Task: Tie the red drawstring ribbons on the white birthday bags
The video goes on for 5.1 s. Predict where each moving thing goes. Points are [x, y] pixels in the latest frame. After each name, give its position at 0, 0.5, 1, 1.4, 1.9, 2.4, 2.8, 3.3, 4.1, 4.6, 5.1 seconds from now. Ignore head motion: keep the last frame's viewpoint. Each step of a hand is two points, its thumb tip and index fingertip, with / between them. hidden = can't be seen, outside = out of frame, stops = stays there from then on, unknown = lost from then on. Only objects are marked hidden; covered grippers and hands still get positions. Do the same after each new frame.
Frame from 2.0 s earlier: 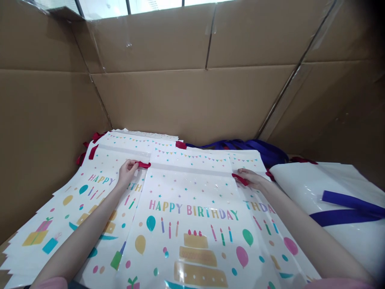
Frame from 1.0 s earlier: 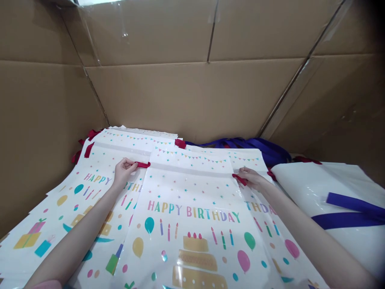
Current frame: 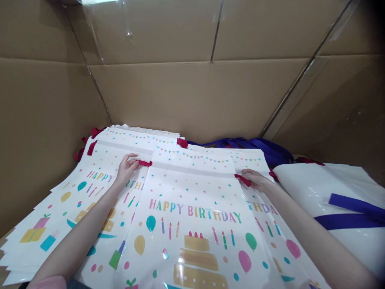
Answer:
left hand: [140, 161]/[137, 156] [142, 163]/[138, 158] [142, 161]/[138, 157] [141, 161]/[137, 157] [146, 162]/[142, 158] [146, 163]/[146, 162] [150, 181]/[156, 183] [151, 167]/[153, 167] [147, 167]/[153, 166] [152, 165]/[152, 168] [153, 174]/[147, 179]
right hand: [236, 176]/[244, 173] [241, 179]/[238, 171] [231, 179]/[238, 175] [232, 179]/[240, 175] [221, 169]/[220, 164] [161, 176]/[154, 168] [162, 177]/[155, 170] [162, 179]/[153, 173] [163, 180]/[154, 174] [163, 180]/[153, 175] [159, 183]/[152, 181]

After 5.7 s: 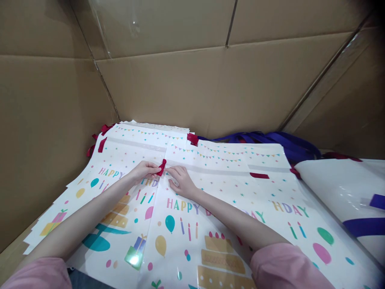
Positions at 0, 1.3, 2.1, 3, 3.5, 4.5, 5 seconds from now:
right hand: [171, 181]/[164, 172] [203, 163]/[200, 160] [253, 176]/[256, 173] [255, 171]/[260, 170] [255, 172]/[260, 169] [259, 175]/[266, 169] [260, 175]/[268, 170]

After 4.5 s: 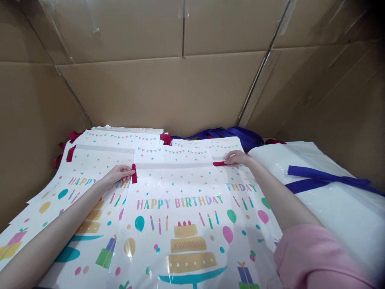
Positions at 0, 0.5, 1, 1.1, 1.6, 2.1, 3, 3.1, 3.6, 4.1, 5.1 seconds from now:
white birthday bag with red drawstring: [182, 217] [182, 217] [184, 218] [184, 218] [184, 218] [200, 214] [215, 192] [215, 192] [216, 193] [217, 196] [217, 196]
left hand: [136, 172]/[131, 176] [136, 172]/[132, 175] [138, 166]/[134, 172] [139, 165]/[135, 170] [139, 166]/[135, 170] [153, 160]/[149, 162] [178, 158]/[178, 156] [182, 167]/[182, 163] [186, 219]/[190, 199] [190, 226]/[192, 204] [187, 227]/[190, 204]
right hand: [223, 164]/[228, 159] [224, 164]/[229, 159] [224, 165]/[229, 160] [224, 165]/[229, 160] [224, 165]/[230, 160] [245, 156]/[245, 151] unknown

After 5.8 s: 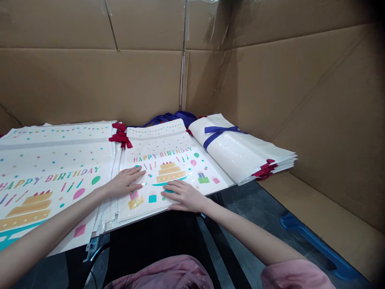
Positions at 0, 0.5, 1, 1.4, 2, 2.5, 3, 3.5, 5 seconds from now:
left hand: [142, 186]/[146, 172] [142, 185]/[144, 172] [140, 186]/[144, 173] [137, 186]/[144, 173] [137, 186]/[144, 173] [138, 186]/[144, 173] [138, 186]/[145, 173] [139, 185]/[145, 173] [119, 186]/[124, 171]
right hand: [169, 210]/[162, 195] [168, 209]/[163, 195] [195, 199]/[187, 193] [230, 199]/[225, 194] [233, 192]/[229, 184] [227, 187]/[226, 184] [226, 184]/[228, 181] [226, 183]/[228, 183] [189, 199]/[182, 192]

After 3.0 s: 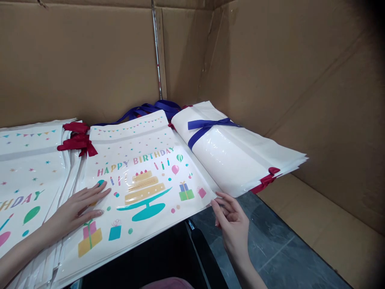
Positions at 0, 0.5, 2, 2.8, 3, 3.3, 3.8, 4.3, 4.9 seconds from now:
white birthday bag with red drawstring: [7, 204] [7, 204] [7, 204] [30, 220] [52, 213] [70, 213] [83, 214] [107, 203] [127, 199]
left hand: [100, 211]/[110, 190] [101, 210]/[111, 190] [63, 223]/[75, 197] outside outside outside outside outside outside
right hand: [213, 202]/[216, 194] [212, 202]/[216, 198] [166, 224]/[157, 216] [67, 204]/[67, 199] [77, 162]/[76, 158] [85, 151]/[93, 145] [72, 143]/[84, 145] [88, 133]/[98, 135] [111, 136]/[117, 138]

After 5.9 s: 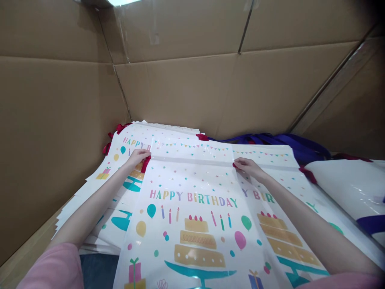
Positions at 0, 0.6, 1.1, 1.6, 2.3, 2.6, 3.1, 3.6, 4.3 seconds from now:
right hand: [232, 163]/[235, 165] [233, 164]/[236, 167] [232, 164]/[236, 168] [233, 164]/[237, 169] [196, 170]/[190, 166] [182, 179]/[176, 176] stops

